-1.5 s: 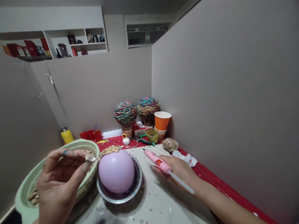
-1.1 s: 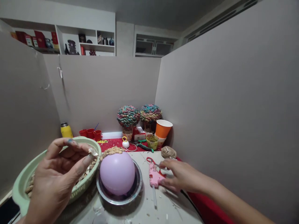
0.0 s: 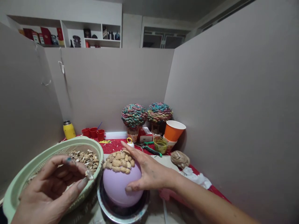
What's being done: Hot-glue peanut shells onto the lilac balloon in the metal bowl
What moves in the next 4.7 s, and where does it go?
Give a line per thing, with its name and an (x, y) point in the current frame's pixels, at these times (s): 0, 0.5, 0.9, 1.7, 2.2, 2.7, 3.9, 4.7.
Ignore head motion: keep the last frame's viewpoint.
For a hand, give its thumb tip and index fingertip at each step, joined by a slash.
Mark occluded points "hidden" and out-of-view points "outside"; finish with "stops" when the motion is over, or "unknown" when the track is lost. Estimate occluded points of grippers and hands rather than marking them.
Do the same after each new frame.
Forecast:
peanut shell: (89, 175) (108, 184) (119, 181) hidden hidden (123, 180) (126, 180) (127, 180)
left hand: (83, 177)/(72, 166) (99, 191)/(102, 179) (113, 193)/(120, 185) (116, 196)/(126, 186) (114, 196)/(124, 189) (106, 189)/(111, 180) (119, 180)/(120, 159) (121, 180)/(121, 161)
right hand: (129, 194)/(121, 142) (130, 198)/(123, 146) (129, 198)/(122, 146) (130, 199)/(122, 147) (130, 200)/(122, 148) (131, 199)/(124, 146) (132, 202)/(127, 150) (131, 186)/(126, 148)

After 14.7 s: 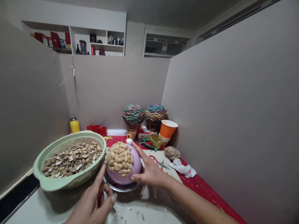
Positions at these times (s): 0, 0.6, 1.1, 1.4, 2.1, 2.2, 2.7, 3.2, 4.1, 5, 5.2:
left hand: (112, 190)/(105, 162) (114, 180)/(109, 157) (111, 183)/(106, 160) unknown
right hand: (130, 180)/(132, 142) (130, 181)/(132, 145) (131, 187)/(133, 148) (131, 188)/(134, 148) (131, 184)/(137, 146) (131, 181)/(137, 145) (134, 171)/(139, 145) (136, 167)/(139, 144) (133, 174)/(137, 148) (172, 185)/(159, 171) (166, 180)/(156, 165)

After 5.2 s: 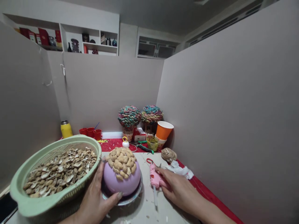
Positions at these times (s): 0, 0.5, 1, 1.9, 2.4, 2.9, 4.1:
pink hot glue gun: (156, 177) (200, 156) (151, 162) (149, 168) stops
left hand: (115, 188)/(102, 161) (116, 191)/(103, 162) (116, 192)/(102, 162) (66, 185)/(66, 162) (74, 157)/(71, 160) (82, 163)/(77, 166) (73, 152)/(72, 152)
right hand: (166, 186)/(154, 169) (187, 161)/(188, 151) (139, 165)/(135, 155) (138, 169)/(136, 166) (139, 169)/(138, 170) (139, 167)/(138, 166) (147, 163)/(145, 158)

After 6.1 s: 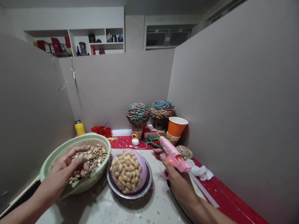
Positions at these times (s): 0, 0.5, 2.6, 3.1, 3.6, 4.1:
pink hot glue gun: (174, 156) (150, 165) (181, 165) (176, 175) (178, 189) (177, 181)
lilac balloon with glued shells: (128, 172) (120, 175) (128, 167) stops
peanut shell: hidden hidden (152, 171) (151, 187) (149, 199) (150, 189)
left hand: (85, 154)/(88, 148) (99, 158)/(102, 149) (76, 183)/(81, 156) outside (150, 206)/(144, 194) outside
right hand: (159, 156)/(156, 155) (129, 174)/(127, 165) (158, 171)/(158, 170) (159, 183)/(154, 186) (159, 196)/(159, 202) (158, 188)/(157, 190)

